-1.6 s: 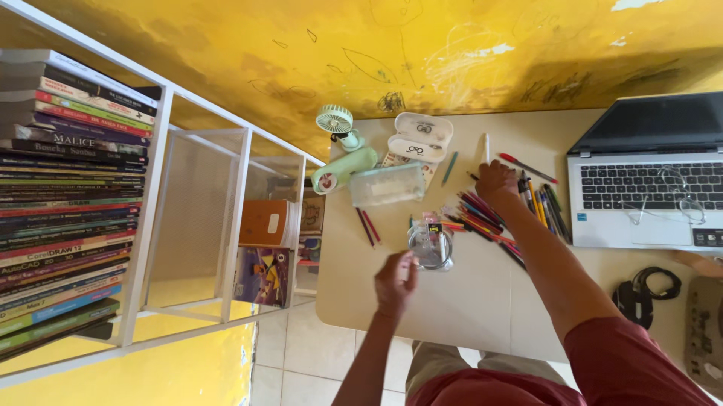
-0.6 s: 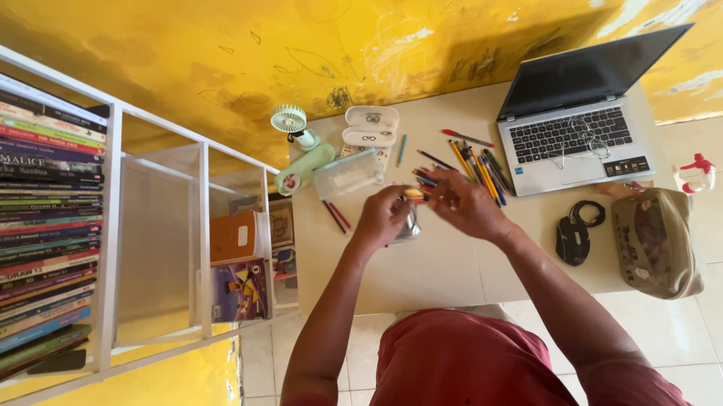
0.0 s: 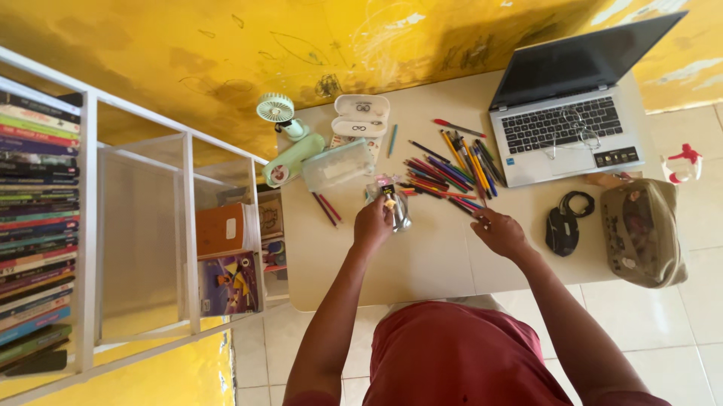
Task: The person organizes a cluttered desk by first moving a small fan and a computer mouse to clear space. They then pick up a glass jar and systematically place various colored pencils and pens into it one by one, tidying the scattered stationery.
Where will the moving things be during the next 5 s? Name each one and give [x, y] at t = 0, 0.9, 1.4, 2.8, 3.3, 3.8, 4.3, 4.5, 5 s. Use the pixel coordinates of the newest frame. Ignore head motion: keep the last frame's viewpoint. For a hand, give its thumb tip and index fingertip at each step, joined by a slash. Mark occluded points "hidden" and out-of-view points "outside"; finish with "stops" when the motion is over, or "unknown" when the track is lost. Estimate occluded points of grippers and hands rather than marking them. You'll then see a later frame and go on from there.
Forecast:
slim dark pen: [487, 161] [487, 161] [486, 154] [452, 215] [389, 203] [393, 210] [394, 206] hidden hidden
black and white pen: hidden hidden hidden hidden hidden hidden [463, 148] [463, 148] [452, 135]
left hand: [392, 210]/[389, 202] [400, 207]/[395, 186] [399, 203]/[396, 197] [444, 233]/[442, 216] [386, 206]/[379, 201] [390, 211]/[383, 211] [387, 211]/[379, 211] [385, 219]/[376, 220] [374, 247]/[368, 248]
right hand: [474, 226]/[477, 216] [490, 184]/[490, 186] [493, 167]/[498, 165] [457, 218]/[459, 213] [395, 202]/[397, 187] [467, 208]/[469, 204] [497, 186]/[497, 187] [481, 159]/[483, 160] [453, 130]/[461, 128]

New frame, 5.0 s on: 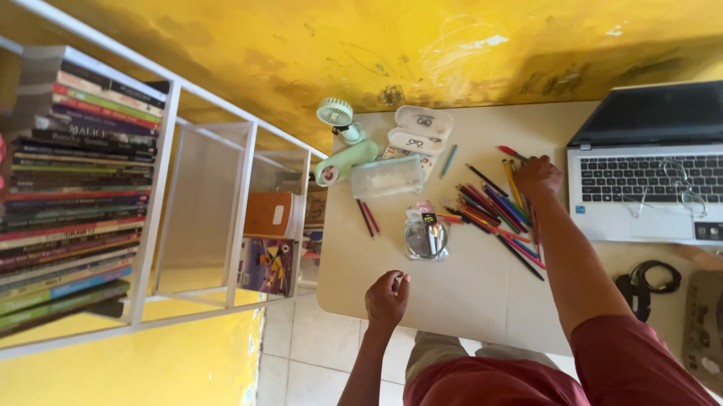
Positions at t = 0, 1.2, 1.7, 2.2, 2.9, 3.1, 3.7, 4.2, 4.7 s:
black and white pen: [520, 174] [420, 233] [426, 243] [429, 241] hidden hidden hidden hidden hidden
white pen with dark band: hidden [517, 191] [517, 191] [517, 191] [521, 173] [501, 198] [410, 229] [416, 243] [428, 233]
left hand: [407, 277]/[401, 276] [414, 236]/[412, 229] [423, 236]/[421, 237] [421, 237]/[410, 230] [403, 247]/[394, 245] [415, 233]/[412, 229] [414, 230]/[407, 226] [414, 234]/[408, 231] [422, 234]/[412, 229]
right hand: [522, 169]/[531, 168] [429, 239]/[428, 225] [490, 247]/[492, 237] [524, 218]/[522, 219] [523, 185]/[527, 188] [507, 209]/[503, 209] [421, 243]/[422, 234] [462, 251]/[463, 240] [513, 210]/[512, 209]

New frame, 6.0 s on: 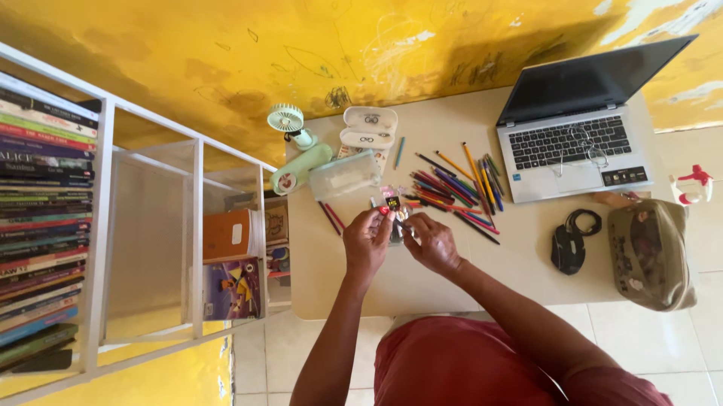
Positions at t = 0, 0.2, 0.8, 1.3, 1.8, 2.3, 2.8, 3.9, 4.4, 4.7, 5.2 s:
red capped pen: [394, 217] [368, 219] [374, 216] [385, 218] hidden hidden hidden hidden hidden hidden hidden
blue pen: [493, 189] [493, 189] [493, 189] [494, 178] [483, 175] [396, 225] [383, 223] stops
left hand: [392, 214]/[390, 210] [379, 215]/[375, 212] [377, 217]/[372, 211] [376, 225]/[367, 213] [368, 226]/[360, 220] [392, 211]/[392, 201] [384, 215]/[380, 210] [381, 224]/[371, 220] [378, 241]/[363, 233] [375, 242]/[363, 237] [376, 243]/[367, 240]
right hand: [406, 231]/[407, 225] [409, 230]/[414, 221] [494, 215]/[495, 213] [498, 201]/[506, 203] [487, 206]/[488, 205] [409, 242]/[411, 236] [428, 241]/[427, 229] [470, 244]/[471, 240] [488, 218]/[494, 218] [492, 216]/[496, 211] [485, 217]/[491, 213]

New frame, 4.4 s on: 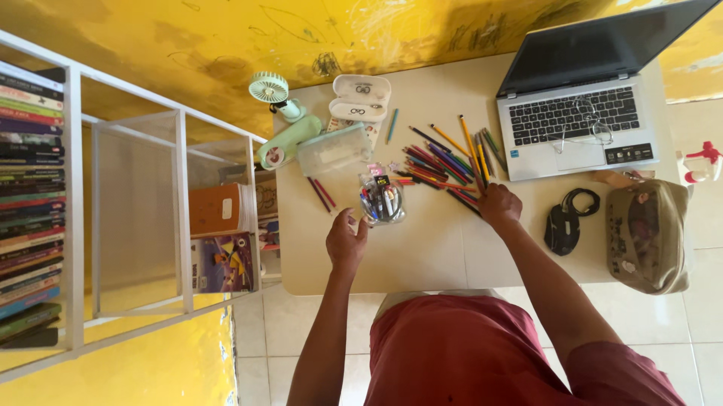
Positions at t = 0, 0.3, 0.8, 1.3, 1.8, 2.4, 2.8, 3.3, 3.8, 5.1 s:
reddish brown pencil: [478, 173] [477, 174] [473, 173] [494, 181] [431, 225] [371, 203] [376, 197] hidden hidden hidden
yellow utility knife: [482, 160] [482, 160] [482, 160] [482, 160] [482, 160] [482, 160] [482, 160] [480, 154] [422, 185] [379, 204]
left hand: [367, 219]/[352, 210] [363, 219]/[351, 214] [364, 221]/[355, 217] [411, 218]/[409, 214] [431, 223]/[432, 213] [376, 198]/[374, 199] [374, 201]/[367, 197] [375, 196]/[362, 193] [397, 181]/[390, 170] [380, 197]/[371, 199]
right hand: [484, 196]/[490, 195] [488, 194]/[492, 188] [480, 194]/[487, 191] [497, 173]/[498, 171] [439, 220]/[437, 215] [484, 179]/[486, 177] [483, 181]/[491, 178] [486, 178]/[493, 178] [438, 214]/[439, 210] [464, 220]/[467, 214]

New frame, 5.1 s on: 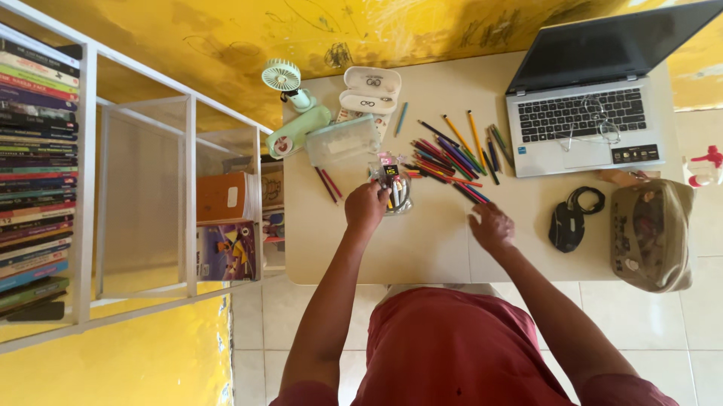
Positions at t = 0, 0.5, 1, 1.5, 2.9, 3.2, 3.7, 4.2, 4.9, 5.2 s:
black pen: [467, 196] [467, 196] [463, 193] [440, 201] [382, 177] hidden hidden hidden hidden hidden
yellow pencil: [458, 134] [458, 134] [458, 134] [458, 134] [458, 134] [446, 124] [431, 95] [389, 158] [389, 183] [388, 178]
yellow pencil: [476, 138] [476, 138] [476, 138] [476, 138] [476, 138] [476, 138] [476, 138] [476, 138] [476, 138] [467, 119]
left hand: [389, 190]/[380, 192] [391, 190]/[376, 193] [364, 195]/[356, 207] [381, 194]/[381, 190] [387, 189]/[370, 189] [376, 195]/[361, 200] [359, 187]/[355, 189] [395, 144]/[394, 138] [387, 181]/[378, 166] [374, 175]/[368, 167]
right hand: [471, 217]/[475, 211] [478, 209]/[478, 202] [478, 203]/[477, 196] [447, 199]/[450, 193] [469, 176]/[470, 175] [459, 139]/[462, 138] [439, 110]/[441, 100] [397, 168]/[403, 157] [473, 139]/[478, 134] [474, 129]/[479, 124]

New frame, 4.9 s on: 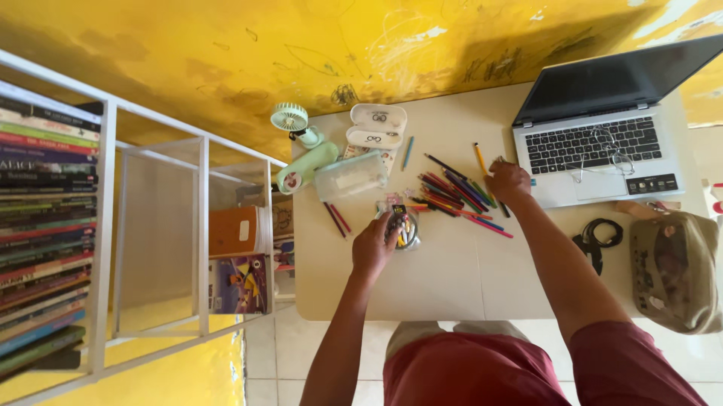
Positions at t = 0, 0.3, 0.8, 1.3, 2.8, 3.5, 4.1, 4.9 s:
clear glass jar: [401, 229] [401, 229] [401, 229] [401, 229] [398, 230] [398, 246] stops
yellow pencil: [482, 165] [478, 156] [417, 201] [406, 235] [390, 239] [393, 252] stops
pile of colored pencils: [454, 194] [454, 194] [454, 194] [454, 194] [454, 194] [451, 193] [463, 181] [464, 181]
left hand: [399, 228]/[389, 214] [386, 223]/[379, 215] [408, 207]/[405, 194] [399, 226]/[394, 218] [392, 240]/[370, 226] [391, 252]/[379, 242] stops
right hand: [485, 178]/[491, 172] [486, 167]/[491, 161] [428, 215]/[428, 207] [447, 233]/[449, 224] [455, 264]/[452, 256] [456, 235]/[453, 211] [473, 209]/[481, 186] [454, 238]/[449, 231]

